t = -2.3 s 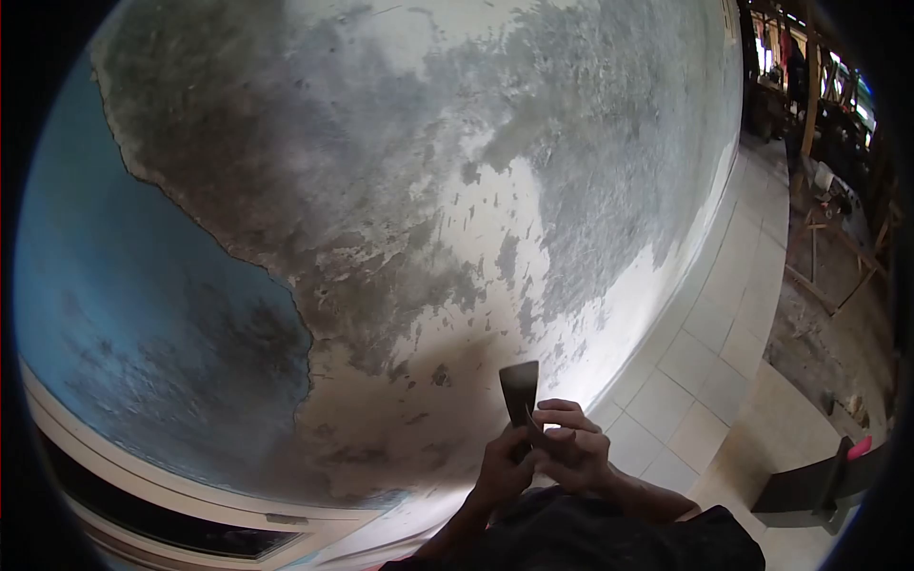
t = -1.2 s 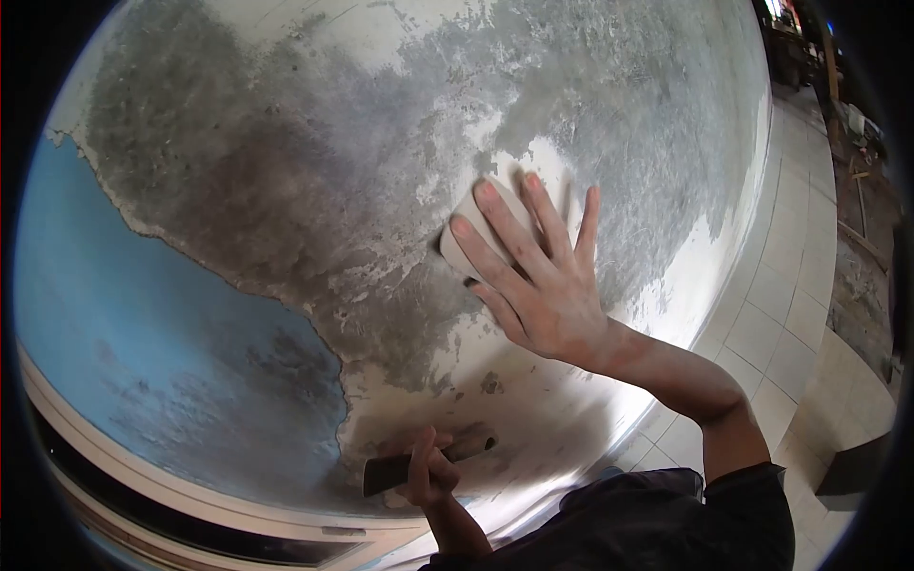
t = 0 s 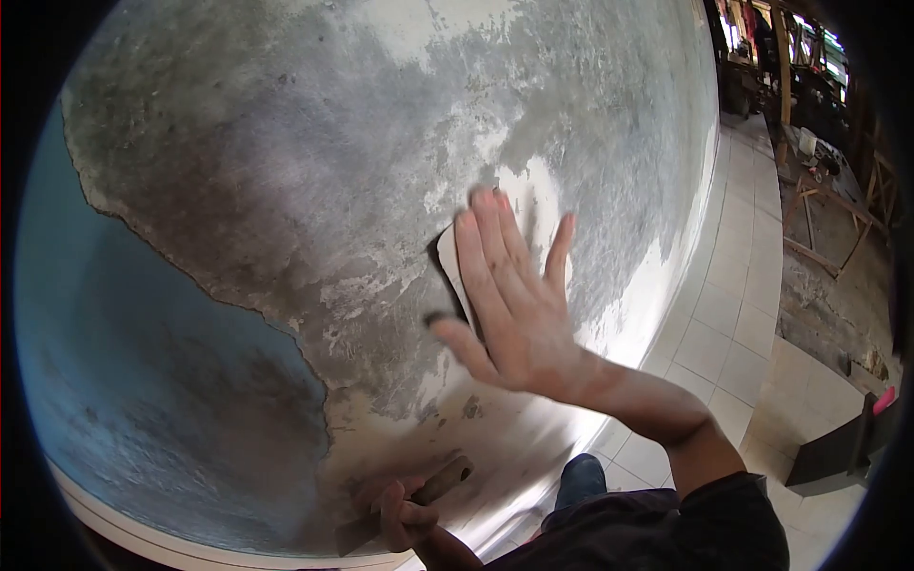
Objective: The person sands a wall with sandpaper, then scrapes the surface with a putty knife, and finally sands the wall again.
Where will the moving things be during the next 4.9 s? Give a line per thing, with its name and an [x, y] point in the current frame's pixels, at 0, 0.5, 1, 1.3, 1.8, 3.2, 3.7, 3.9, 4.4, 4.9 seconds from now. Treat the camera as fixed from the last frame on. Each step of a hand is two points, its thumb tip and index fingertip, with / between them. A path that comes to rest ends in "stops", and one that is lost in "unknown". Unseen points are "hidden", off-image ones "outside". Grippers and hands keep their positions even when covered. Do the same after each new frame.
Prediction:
folded sandpaper sheet: [466, 257] [470, 188] [473, 219] [468, 237] [465, 222] [480, 289] [493, 276] [484, 225] [499, 258] [497, 278]
right hand: [442, 320]/[468, 214] [472, 240]/[467, 165] [465, 288]/[451, 222] [474, 293]/[451, 233] [469, 283]/[451, 222] [442, 399]/[454, 295] [452, 372]/[476, 267] [440, 341]/[473, 221] [455, 357]/[488, 251] [480, 316]/[483, 246]

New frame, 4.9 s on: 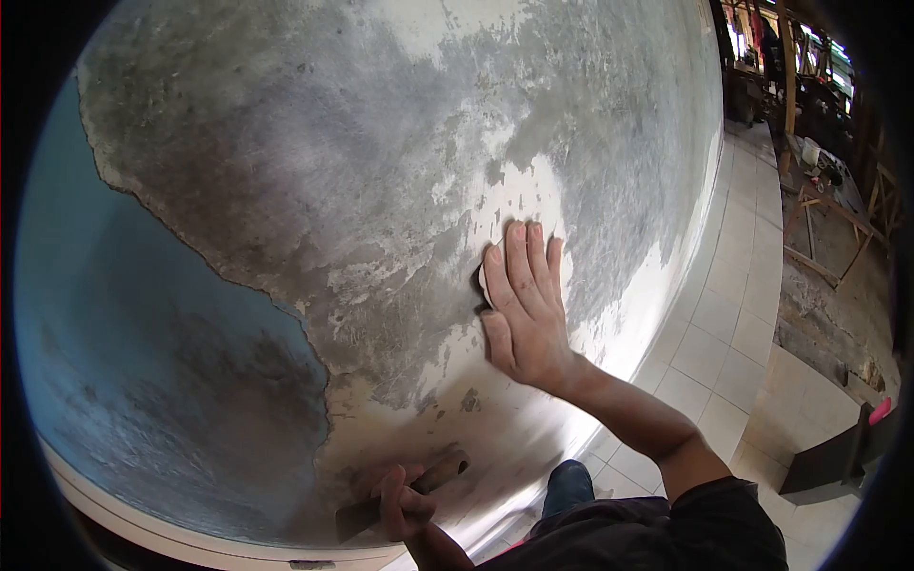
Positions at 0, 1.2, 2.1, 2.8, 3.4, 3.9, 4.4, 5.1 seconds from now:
folded sandpaper sheet: [500, 271] [491, 241] [496, 261] [494, 212] [452, 259] [512, 205] [517, 192] [506, 235]
right hand: [482, 309]/[487, 240] [482, 288]/[467, 241] [486, 307]/[477, 263] [476, 272]/[470, 218] [433, 356]/[428, 258] [457, 315]/[501, 203] [454, 301]/[492, 190] [481, 320]/[483, 248]

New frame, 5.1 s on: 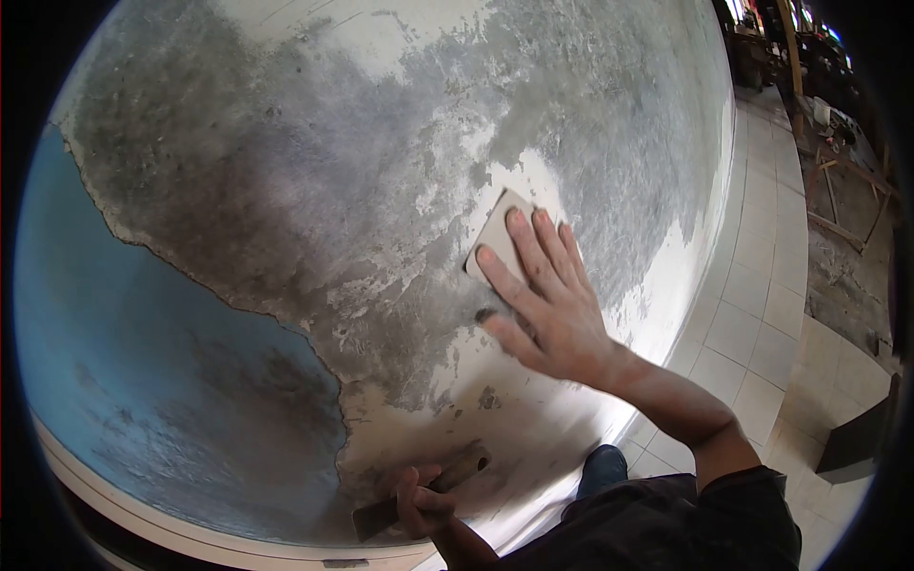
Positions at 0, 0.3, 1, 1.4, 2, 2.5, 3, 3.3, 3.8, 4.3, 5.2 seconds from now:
folded sandpaper sheet: [503, 234] [504, 230] [586, 294] [607, 384] [623, 417] [621, 278] [523, 241] [490, 201] [498, 273] [451, 225] [471, 224]
putty knife: [407, 502] [408, 501] [406, 500] [494, 449] [586, 434] [458, 474] [428, 467] [442, 459] [414, 499] stops
left hand: [410, 494]/[400, 466] [410, 494]/[400, 467] [408, 489]/[396, 463] [515, 436]/[506, 407] [593, 418]/[608, 425] [475, 450]/[467, 434] [436, 446]/[439, 427] [448, 449]/[435, 438] [443, 465]/[432, 459] [441, 475]/[433, 468] [416, 492]/[405, 469]
right hand: [488, 321]/[479, 250] [498, 290]/[477, 250] [600, 307]/[589, 294] [621, 374]/[612, 380] [615, 444]/[612, 396] [615, 296]/[618, 243] [509, 288]/[495, 253] [481, 247]/[465, 211] [490, 322]/[470, 274] [427, 325]/[456, 186] [398, 358]/[433, 207]

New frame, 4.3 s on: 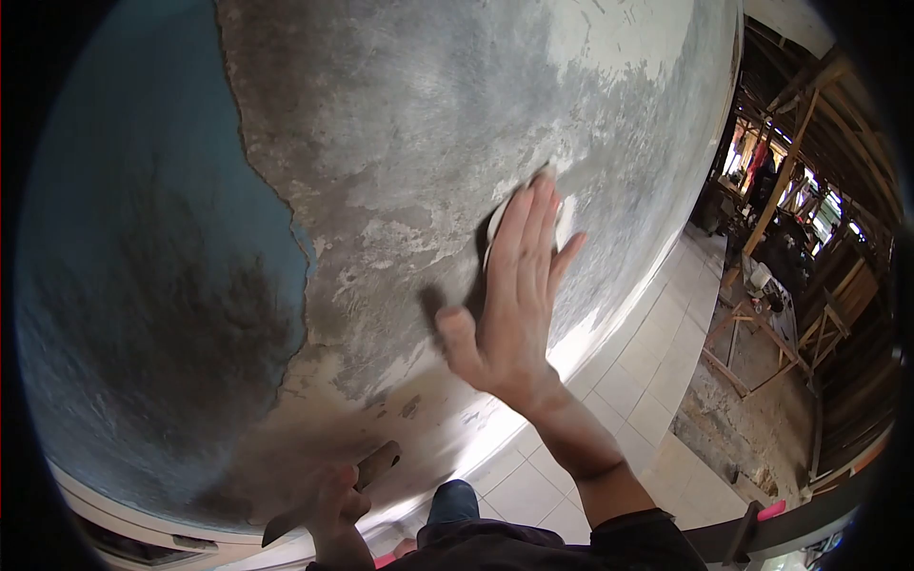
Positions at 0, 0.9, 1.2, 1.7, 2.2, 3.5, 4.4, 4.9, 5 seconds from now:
folded sandpaper sheet: [511, 226] [535, 236] [501, 283] [529, 254] [528, 265] [520, 269] [507, 272] [507, 288] [527, 238]
left hand: [349, 477]/[345, 468] [324, 493]/[308, 460] [334, 489]/[314, 456] [321, 492]/[304, 456] [330, 493]/[312, 457] [326, 490]/[318, 466] [332, 494]/[311, 461] stops
right hand: [432, 311]/[526, 194] [404, 337]/[516, 201] [417, 373]/[494, 258] [404, 355]/[510, 218] [446, 337]/[521, 244] [478, 311]/[511, 247] [463, 318]/[508, 245] [485, 316]/[509, 255] [495, 279]/[532, 212]

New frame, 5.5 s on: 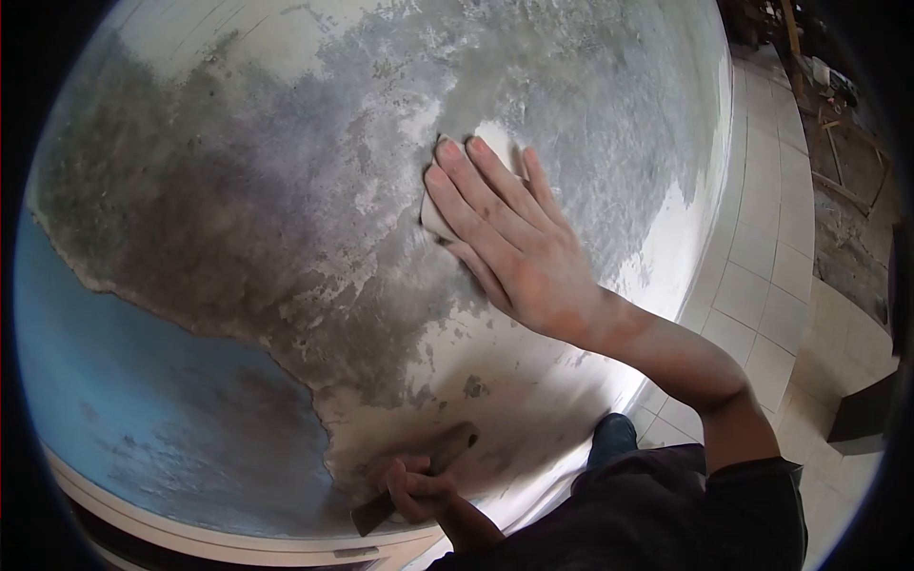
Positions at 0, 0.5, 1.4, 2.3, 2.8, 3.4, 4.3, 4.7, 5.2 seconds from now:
folded sandpaper sheet: [457, 197] [456, 201] [465, 248] [432, 213] [424, 207] [469, 230] [462, 185] [470, 192] [452, 177]
putty knife: [403, 488] [628, 501] hidden hidden hidden hidden hidden hidden hidden
left hand: [401, 480]/[382, 457] [654, 526]/[694, 499] unknown
right hand: [459, 261]/[435, 183] [461, 244]/[442, 174] [474, 275]/[445, 219] [458, 260]/[424, 196] [440, 256]/[408, 188] [481, 271]/[452, 215] [466, 226]/[447, 158] [478, 240]/[459, 171] [459, 233]/[444, 159]

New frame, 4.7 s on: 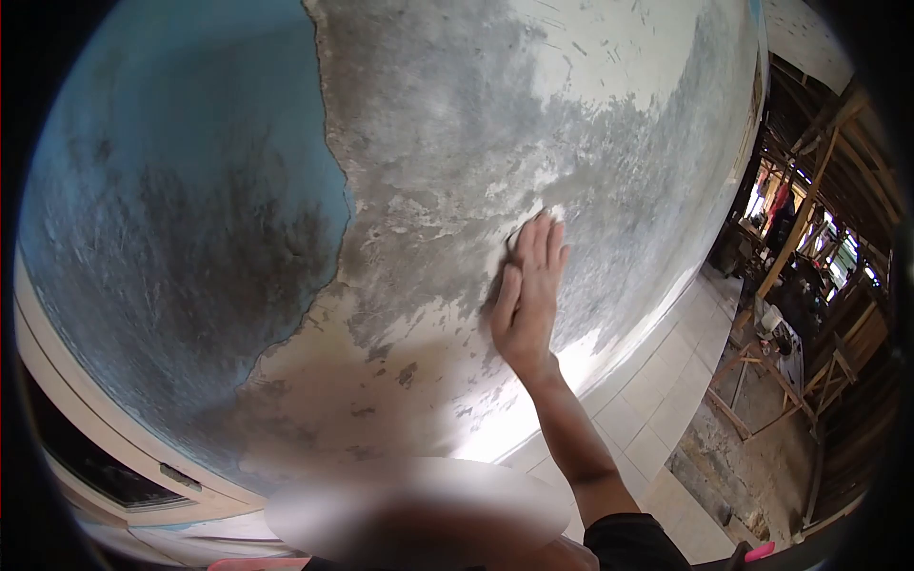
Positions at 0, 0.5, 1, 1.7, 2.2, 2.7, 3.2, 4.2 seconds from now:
folded sandpaper sheet: [528, 237] [534, 221] [503, 267] [516, 252] [515, 218] [510, 242] [503, 264] [520, 212]
right hand: [509, 268]/[532, 221] [511, 255]/[536, 208] [490, 297]/[505, 249] [492, 280]/[515, 234] [485, 264]/[504, 220] [453, 296]/[498, 236] [470, 295]/[484, 251] [481, 253]/[507, 211]

